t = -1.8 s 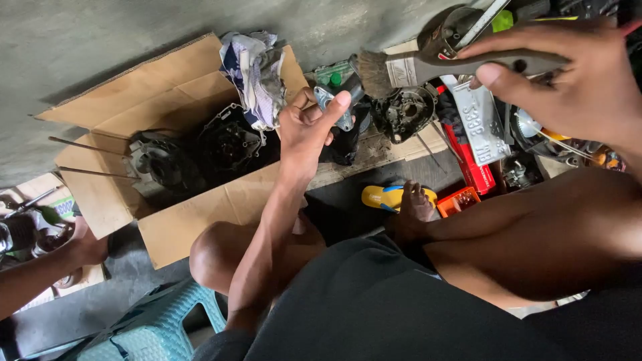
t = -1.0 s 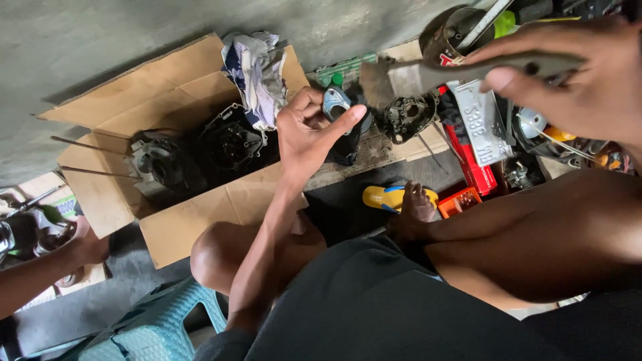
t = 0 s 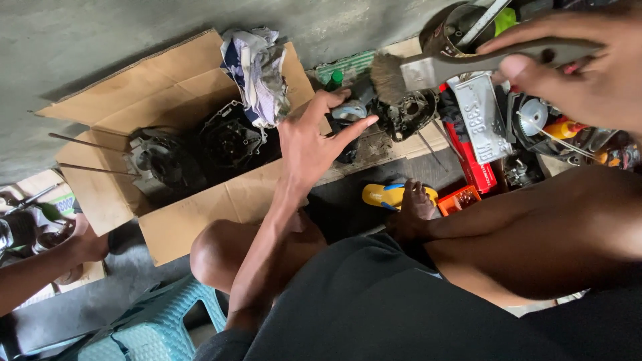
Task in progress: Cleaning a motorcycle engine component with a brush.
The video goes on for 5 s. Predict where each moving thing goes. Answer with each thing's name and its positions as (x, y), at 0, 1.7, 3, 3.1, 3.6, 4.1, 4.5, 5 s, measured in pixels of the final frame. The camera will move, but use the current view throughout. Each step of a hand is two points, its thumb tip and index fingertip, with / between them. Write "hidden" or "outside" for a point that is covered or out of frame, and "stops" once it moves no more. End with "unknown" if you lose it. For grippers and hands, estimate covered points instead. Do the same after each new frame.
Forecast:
flat paintbrush with dark handle: (473, 63) (511, 43) (488, 40) (499, 31) (484, 41) (459, 55) (461, 61) (466, 78)
curved gray metal intake pipe with flanges: (356, 98) (375, 86) (350, 80) (352, 78) (350, 86) (342, 94) (339, 98) (350, 96)
left hand: (371, 119)/(341, 102) (351, 101)/(348, 114) (357, 109)/(327, 98) (360, 110)/(327, 100) (358, 110)/(326, 100) (347, 102)/(314, 111) (340, 97)/(312, 110) (339, 91)/(321, 108)
right hand: (502, 65)/(485, 49) (550, 52)/(524, 29) (542, 21)/(516, 16) (549, 14)/(523, 12) (510, 37)/(499, 26) (486, 56)/(473, 38) (494, 63)/(477, 45) (498, 81)/(480, 62)

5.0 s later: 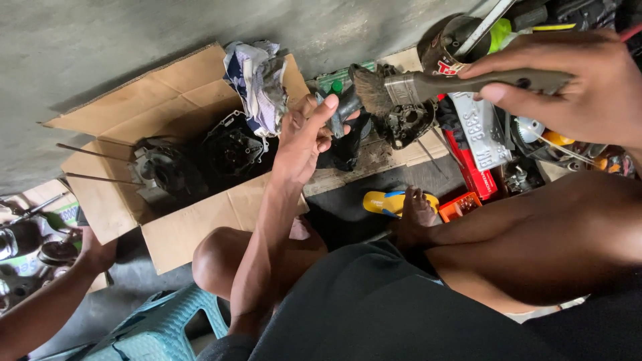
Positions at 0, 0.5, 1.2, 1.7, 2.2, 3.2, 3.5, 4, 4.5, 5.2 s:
flat paintbrush with dark handle: (456, 84) (459, 85) (487, 46) (485, 48) (465, 70) (439, 72) (459, 51) (466, 42) (459, 63) (450, 78)
curved gray metal intake pipe with flanges: (346, 103) (347, 104) (352, 102) (355, 106) (362, 107) (342, 104) (342, 90) (346, 96) (341, 102) (346, 104)
left hand: (336, 99)/(319, 115) (330, 95)/(318, 129) (329, 99)/(348, 110) (332, 108)/(373, 121) (336, 108)/(365, 123) (339, 102)/(337, 102) (341, 105)/(332, 99) (339, 101)/(325, 101) (326, 95)/(338, 107) (328, 97)/(337, 108)
right hand: (486, 87)/(469, 70) (493, 88)/(473, 70) (528, 47)/(510, 33) (524, 52)/(504, 32) (503, 77)/(483, 52) (462, 79)/(448, 59) (485, 46)/(470, 34) (492, 38)/(477, 31) (483, 67)/(469, 46) (477, 93)/(458, 66)

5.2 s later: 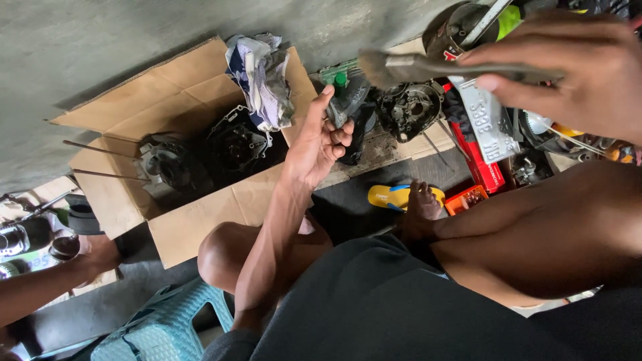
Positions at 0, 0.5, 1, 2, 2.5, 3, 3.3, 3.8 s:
flat paintbrush with dark handle: (456, 69) (474, 55) (491, 43) (478, 47) (481, 38) (466, 41) (453, 55) (462, 45)
curved gray metal intake pipe with flanges: (349, 97) (354, 98) (352, 93) (354, 97) (353, 104) (343, 107) (346, 107) (340, 107)
left hand: (331, 90)/(340, 102) (338, 92)/(346, 119) (338, 101)/(338, 100) (331, 97)/(348, 123) (337, 103)/(383, 102) (337, 107)/(387, 106) (340, 108)/(390, 109) (330, 103)/(386, 106)
right hand: (484, 84)/(465, 57) (501, 62)/(485, 39) (522, 54)/(508, 27) (511, 60)/(495, 30) (518, 36)/(498, 23) (497, 39)/(481, 28) (481, 59)/(467, 40) (493, 53)/(478, 34)

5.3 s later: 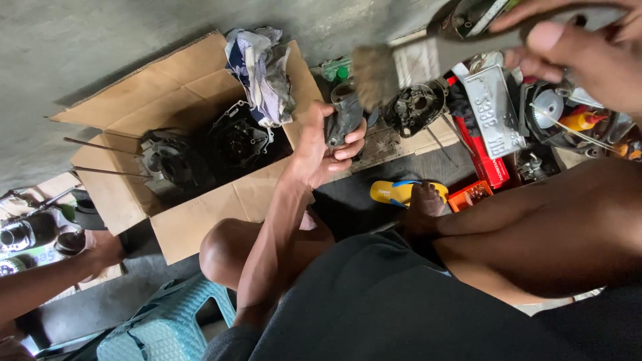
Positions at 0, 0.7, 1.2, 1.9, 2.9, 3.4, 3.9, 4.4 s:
flat paintbrush with dark handle: (480, 44) (458, 55) (441, 51) (475, 20) (452, 33) (442, 39) (446, 38) (450, 36)
left hand: (331, 101)/(358, 122) (315, 104)/(330, 94) (317, 102)/(345, 70) (343, 106)/(380, 107) (342, 104)/(405, 111) (347, 103)/(406, 113) (348, 108)/(409, 122) (355, 124)/(370, 143)
right hand: (526, 35)/(494, 27) (494, 36)/(479, 37) (482, 17)/(469, 24) outside/(514, 1) (486, 19)/(469, 20) (482, 28)/(461, 24) (493, 16)/(465, 15) (504, 18)/(472, 20)

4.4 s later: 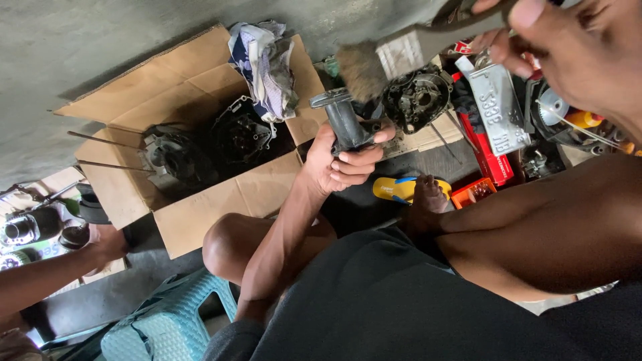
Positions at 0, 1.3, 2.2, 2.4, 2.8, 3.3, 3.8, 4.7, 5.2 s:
flat paintbrush with dark handle: (456, 32) (461, 30) (467, 40) (460, 58) (458, 77) (453, 61) (446, 53) (434, 71) (428, 70)
curved gray metal intake pipe with flanges: (344, 121) (345, 122) (359, 128) (363, 131) (359, 131) (351, 129) (350, 126) (336, 130) (326, 131)
left hand: (359, 121)/(374, 141) (350, 113)/(409, 124) (335, 106)/(369, 111) (340, 110)/(371, 108) (346, 109)/(383, 112) (361, 113)/(405, 132) (365, 123)/(384, 144) (348, 127)/(363, 149) (346, 123)/(353, 151)
right hand: (512, 14)/(479, 16) (522, 7)/(494, 20) (529, 2)/(499, 16) (513, 16)/(490, 28) (498, 35)/(478, 49) (505, 32)/(474, 35) (496, 37)/(472, 26) (472, 68)/(451, 47) (464, 74)/(446, 53)

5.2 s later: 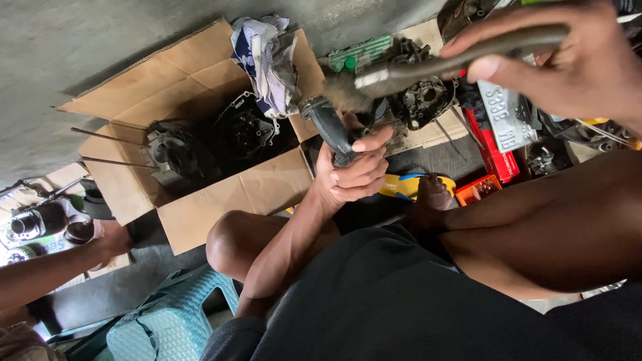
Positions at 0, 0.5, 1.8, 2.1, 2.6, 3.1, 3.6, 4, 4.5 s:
flat paintbrush with dark handle: (436, 66) (450, 49) (459, 47) (448, 51) (472, 21) (478, 32) (489, 20) (482, 30) (469, 50)
curved gray metal intake pipe with flanges: (331, 128) (333, 129) (340, 128) (350, 126) (353, 113) (372, 112) (358, 103) (366, 108) (367, 125)
left hand: (351, 121)/(358, 149) (353, 116)/(360, 148) (359, 117)/(367, 151) (368, 125)/(375, 142) (334, 93)/(373, 120) (348, 101)/(354, 109) (345, 104)/(337, 89) (369, 121)/(347, 109) (378, 145)/(366, 131)
right hand: (474, 71)/(455, 49) (491, 56)/(468, 34) (500, 47)/(475, 33) (490, 26)/(473, 32) outside/(495, 5) outside/(510, 7) outside/(540, 24) outside/(505, 15) (504, 12)/(482, 22)

